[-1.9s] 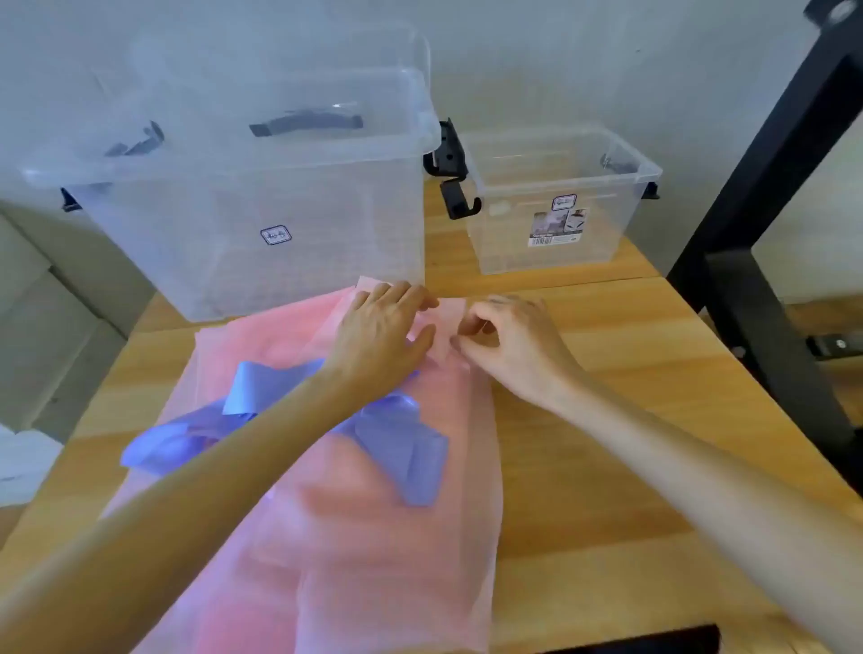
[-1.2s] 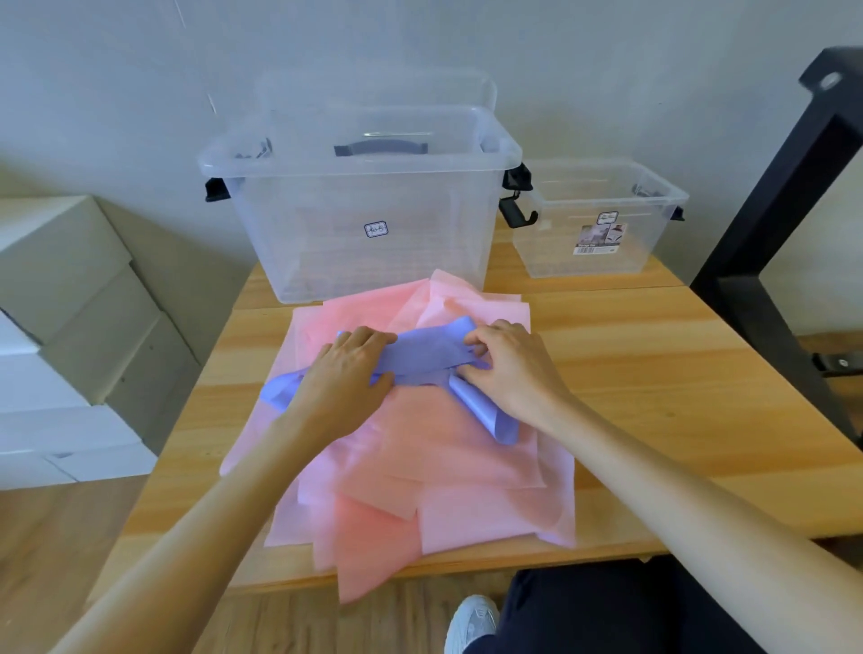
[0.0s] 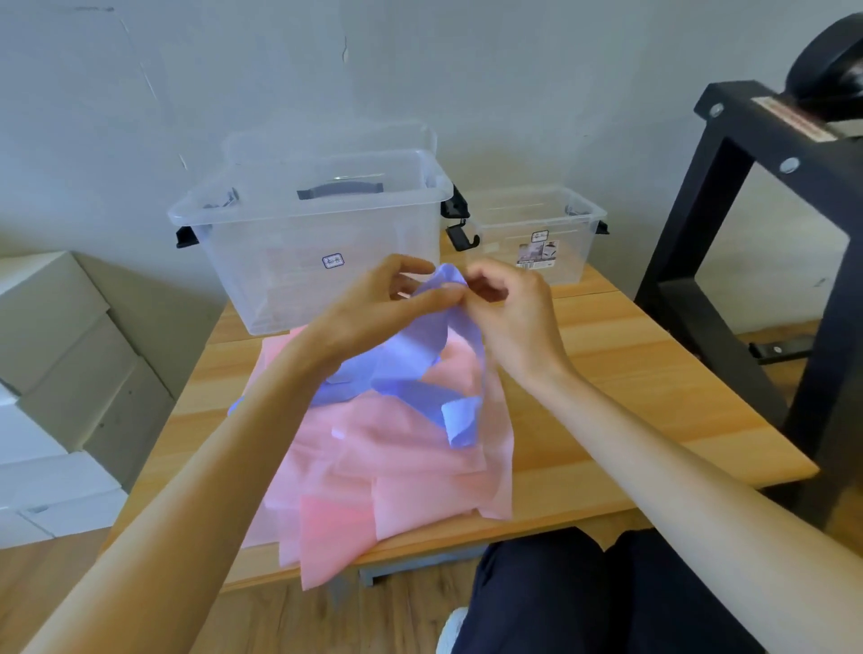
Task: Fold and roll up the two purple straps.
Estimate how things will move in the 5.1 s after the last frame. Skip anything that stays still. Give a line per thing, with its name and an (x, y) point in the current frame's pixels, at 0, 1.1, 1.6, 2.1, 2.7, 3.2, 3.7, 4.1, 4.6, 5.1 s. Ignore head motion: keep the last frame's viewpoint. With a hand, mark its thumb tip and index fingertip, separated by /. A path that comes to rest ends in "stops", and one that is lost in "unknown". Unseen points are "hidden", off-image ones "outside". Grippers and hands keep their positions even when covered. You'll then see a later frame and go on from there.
purple strap: (415, 361) (586, 304) (606, 250) (627, 347) (643, 360) (649, 365) (649, 354) stops
purple strap: (337, 388) (337, 388) (337, 388) (337, 388) (337, 388) (337, 388) (337, 388) (337, 388) (346, 364) (363, 345)
left hand: (456, 286)/(441, 278) (628, 162)/(604, 179) (589, 111)/(579, 120) (577, 262)/(574, 263) (598, 290)/(596, 276) (587, 302)/(593, 299) (506, 317)/(506, 289) (336, 350)/(358, 342) (305, 433)/(302, 387) (261, 387)/(246, 399)
right hand: (453, 289)/(453, 303) (637, 231)/(590, 249) (613, 375)/(604, 364) (681, 416)/(686, 392) (695, 436)/(690, 428) (702, 436)/(688, 432) (641, 412)/(637, 410) (483, 379)/(480, 388) (446, 344)/(430, 344) (476, 321)/(465, 316)

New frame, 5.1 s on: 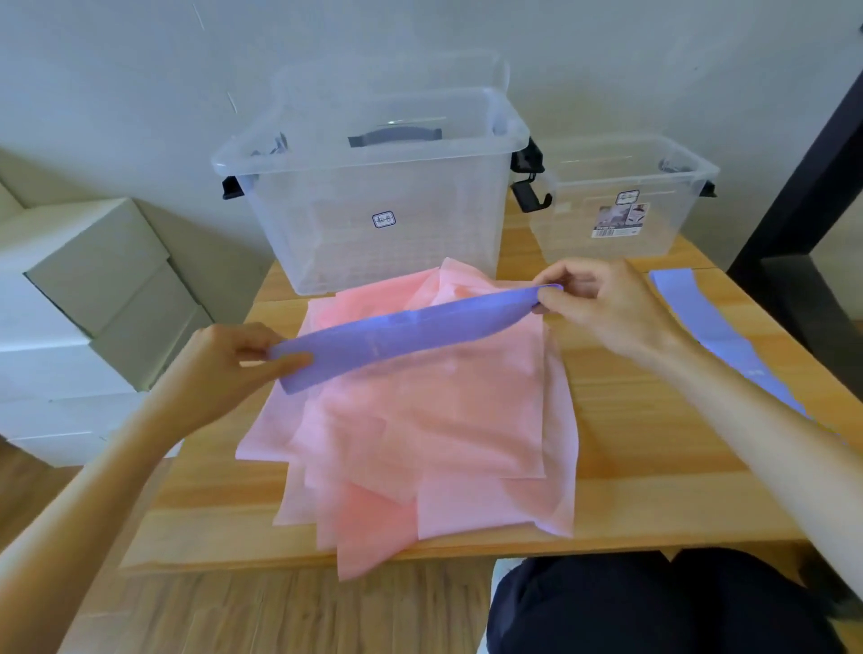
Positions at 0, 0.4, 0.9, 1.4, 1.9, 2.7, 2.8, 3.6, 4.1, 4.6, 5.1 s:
purple strap: (411, 332) (505, 288) (654, 350) (675, 347) (665, 345) (657, 357) (656, 356) (689, 342) (684, 346) stops
left hand: (301, 359)/(285, 371) (377, 226)/(370, 205) (553, 242)/(558, 228) (624, 255)/(633, 246) (616, 263)/(627, 261) (614, 270)/(621, 268) (615, 270)/(618, 268) (660, 437)/(664, 423) (662, 432)/(663, 435) (660, 438)/(660, 443) (659, 436)/(645, 431)
right hand: (544, 303)/(531, 297) (647, 347)/(648, 363) (725, 460)/(739, 427) (697, 464)/(701, 442) (700, 424)/(688, 424) (693, 439)/(691, 448) (692, 437)/(689, 448) (692, 429)/(689, 445) (694, 439)/(693, 443) (682, 432)/(686, 444) (676, 430)/(698, 435)

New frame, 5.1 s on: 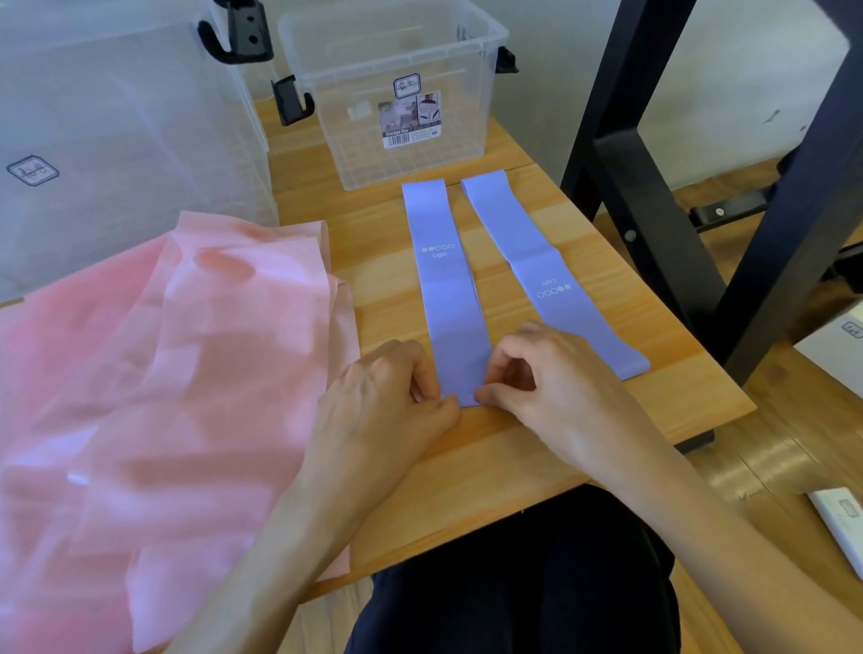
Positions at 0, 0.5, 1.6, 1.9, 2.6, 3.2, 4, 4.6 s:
purple strap: (449, 293) (449, 291) (448, 300) (450, 303) (447, 296) (446, 291) (447, 307) (449, 311)
left hand: (450, 397)/(429, 398) (460, 400)/(463, 394) (453, 407)/(454, 403) (453, 408)/(452, 407) (447, 391)/(454, 379) (430, 391)/(437, 368) (444, 363)/(442, 298) (448, 366)/(464, 349)
right hand: (468, 383)/(489, 385) (481, 388)/(487, 390) (486, 399)/(484, 400) (486, 403)/(492, 409) (486, 384)/(487, 384) (483, 371)/(483, 369) (483, 378)/(478, 378) (477, 361)/(479, 380)

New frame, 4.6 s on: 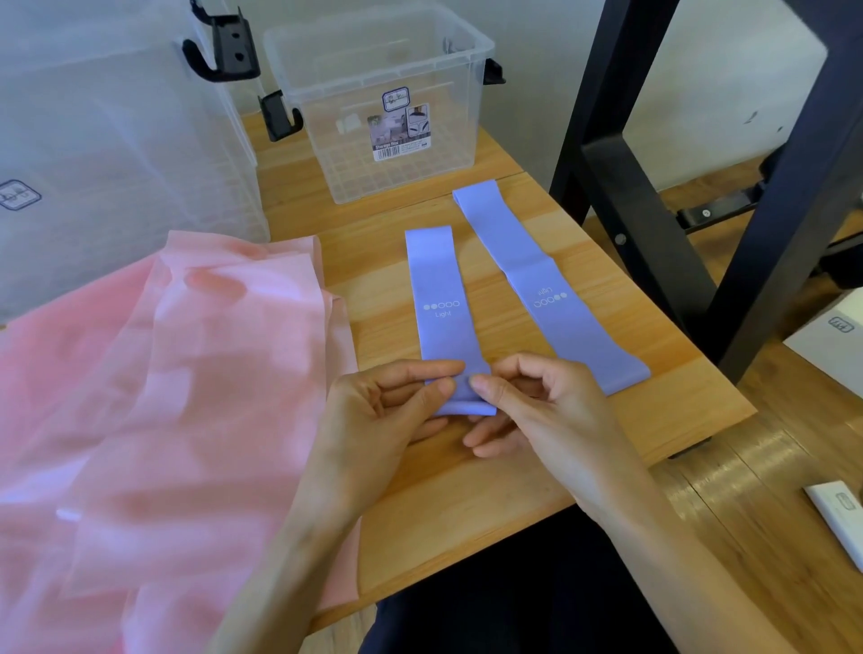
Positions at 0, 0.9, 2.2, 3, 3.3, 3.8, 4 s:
purple strap: (446, 326) (444, 328) (444, 337) (450, 339) (450, 342) (457, 354) (460, 357)
right hand: (477, 376)/(479, 396) (476, 387)/(489, 368) (469, 399)/(478, 407) (474, 398)/(484, 387) (469, 404)/(480, 399) (468, 403)/(473, 380) (471, 404)/(477, 398)

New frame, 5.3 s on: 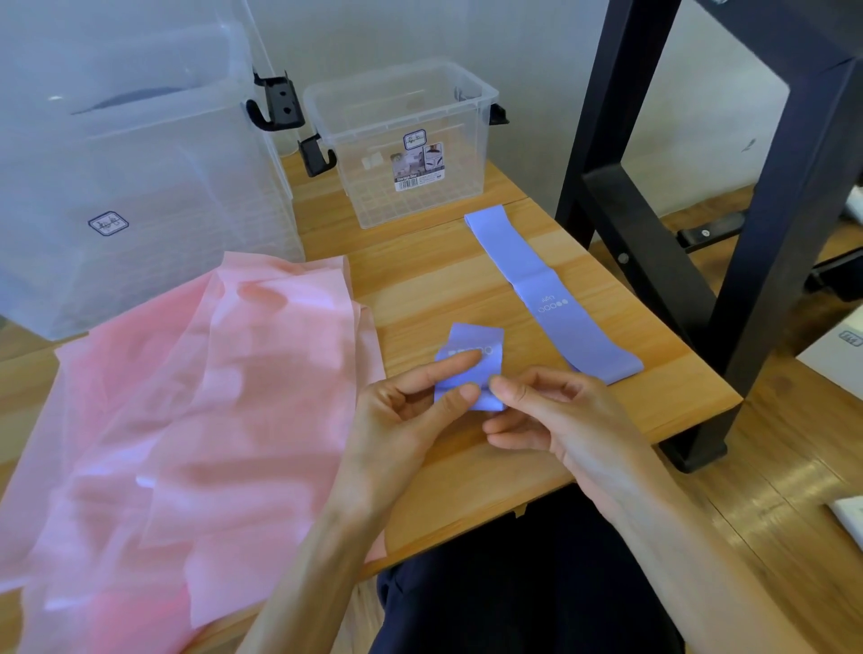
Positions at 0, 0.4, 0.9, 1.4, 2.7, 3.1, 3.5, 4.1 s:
purple strap: (473, 371) (468, 371) (462, 371) (466, 379) (462, 383) (463, 378) (459, 385) (467, 371)
left hand: (469, 391)/(479, 359) (475, 385)/(472, 345) (463, 383)/(468, 350) (466, 381)/(473, 362) (446, 370)/(468, 343) (469, 399)/(464, 340) (448, 379)/(460, 342) (471, 417)/(466, 343)
right hand: (489, 382)/(489, 407) (498, 371)/(474, 381) (487, 377)/(473, 385) (475, 393)/(473, 380) (472, 404)/(476, 401) (480, 388)/(477, 398) (469, 404)/(470, 402) (479, 391)/(482, 409)

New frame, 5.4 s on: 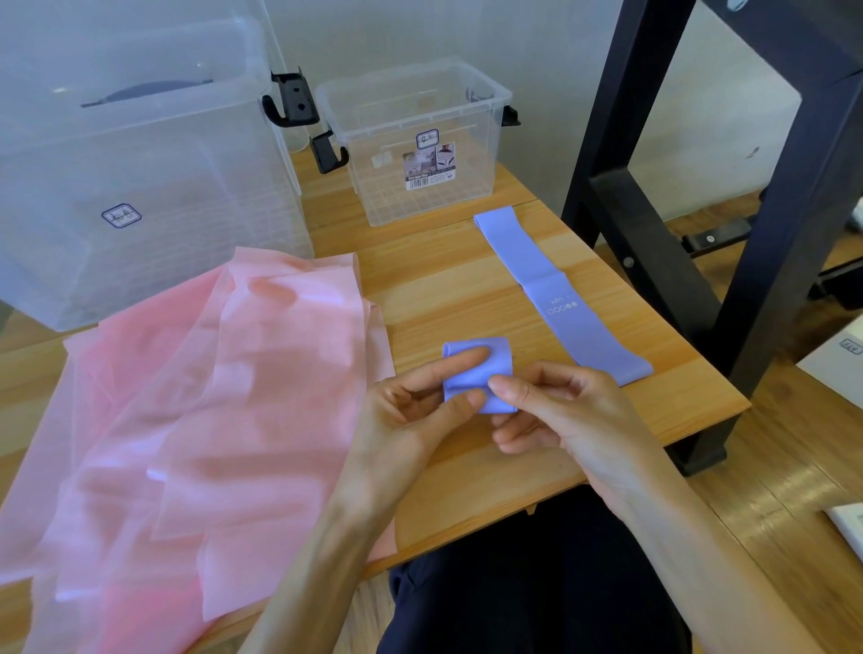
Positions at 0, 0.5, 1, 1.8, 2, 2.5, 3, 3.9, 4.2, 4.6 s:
purple strap: (480, 376) (476, 384) (481, 382) (470, 346) (463, 324) (465, 330) (462, 331) (409, 224) (404, 222) (401, 219)
left hand: (477, 401)/(482, 357) (466, 367)/(473, 343) (467, 384)/(477, 355) (463, 337)/(447, 297) (450, 303)/(456, 283) (463, 309)/(476, 302) (483, 318)/(475, 305) (396, 228)/(392, 220) (395, 226)/(384, 218) (390, 230)/(376, 215)
right hand: (492, 381)/(496, 401) (489, 393)/(488, 388) (495, 389)/(490, 367) (477, 380)/(486, 353) (448, 373)/(479, 325) (444, 373)/(444, 288) (432, 373)/(452, 269) (419, 221)/(423, 217) (414, 210)/(426, 219) (414, 207)/(418, 210)

